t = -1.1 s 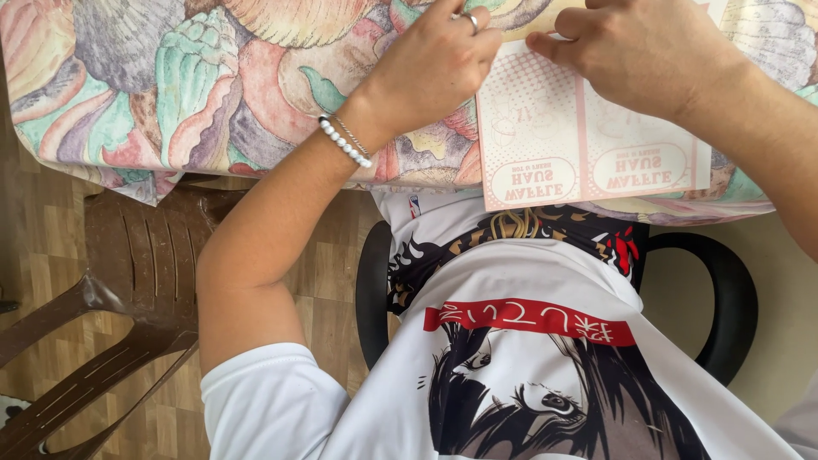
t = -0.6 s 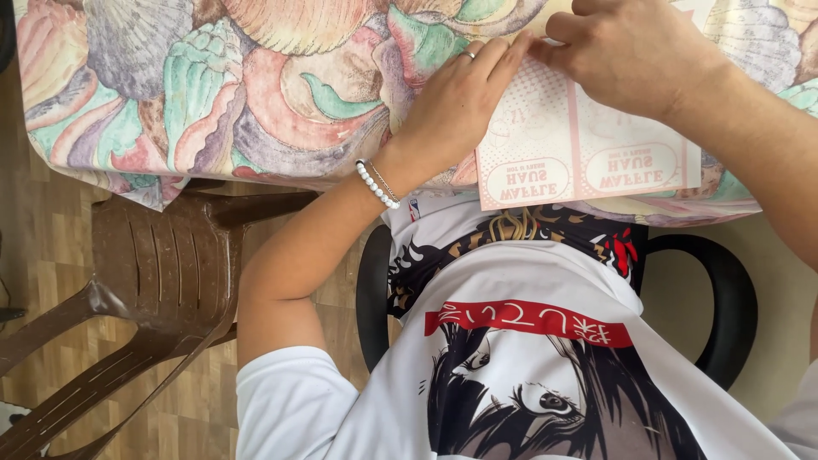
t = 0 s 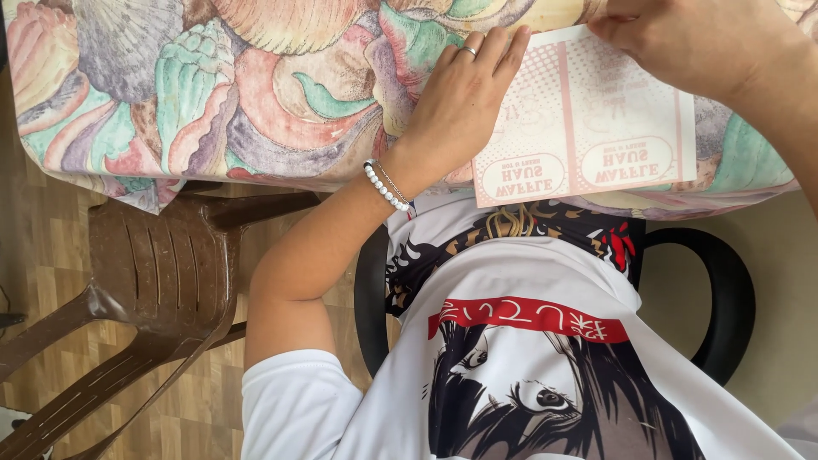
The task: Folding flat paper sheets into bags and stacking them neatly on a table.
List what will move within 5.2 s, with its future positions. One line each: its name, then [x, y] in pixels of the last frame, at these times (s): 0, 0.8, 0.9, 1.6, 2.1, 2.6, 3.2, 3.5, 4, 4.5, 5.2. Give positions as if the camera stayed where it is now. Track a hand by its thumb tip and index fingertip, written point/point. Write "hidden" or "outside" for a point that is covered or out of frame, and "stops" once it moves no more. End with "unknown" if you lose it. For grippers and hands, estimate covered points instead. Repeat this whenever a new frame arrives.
white and pink printed Waffle Haus paper sheet: [571, 112] [576, 110] [575, 109] [577, 107] [578, 106] [578, 106] [581, 101] [582, 96] [675, 49] [619, 6] [647, 2]
left hand: [479, 79]/[520, 31] [513, 65]/[530, 48] [539, 52]/[552, 39] [543, 71]/[581, 15] [554, 66]/[593, 14] [554, 67]/[595, 13] [560, 55]/[600, 9] [574, 24]/outside [574, 20]/[543, 25] [465, 43]/[487, 22] [491, 44]/[513, 41]
right hand: [640, 15]/[607, 17] [628, 17]/[614, 17] [636, 19]/[624, 26] [691, 5]/[698, 31] outside/[714, 32] [699, 18]/[637, 8] [693, 20]/[630, 0] outside [814, 57]/outside outside [649, 3]/[699, 10]

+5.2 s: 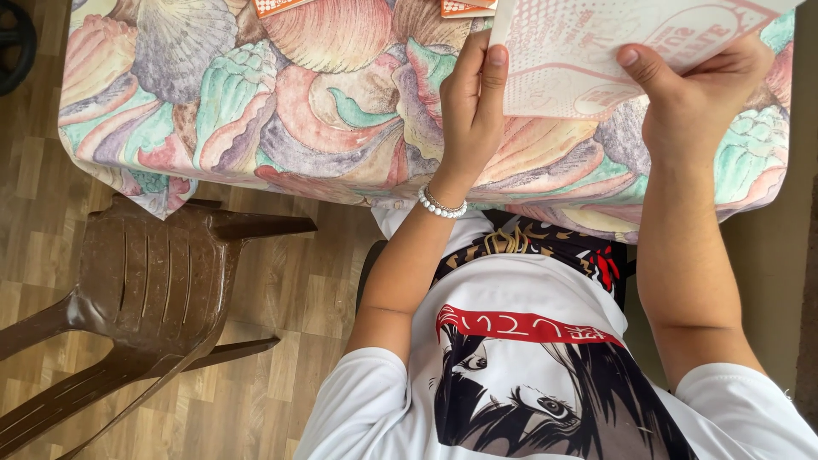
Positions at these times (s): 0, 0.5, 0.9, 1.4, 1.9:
white and pink printed Waffle Haus paper sheet: [613, 38] [604, 51] [573, 132] [522, 154] [526, 152]
left hand: [498, 56]/[513, 60] [493, 73]/[508, 93] [491, 113]/[490, 149] [456, 99]/[456, 80] [462, 104]/[460, 79]

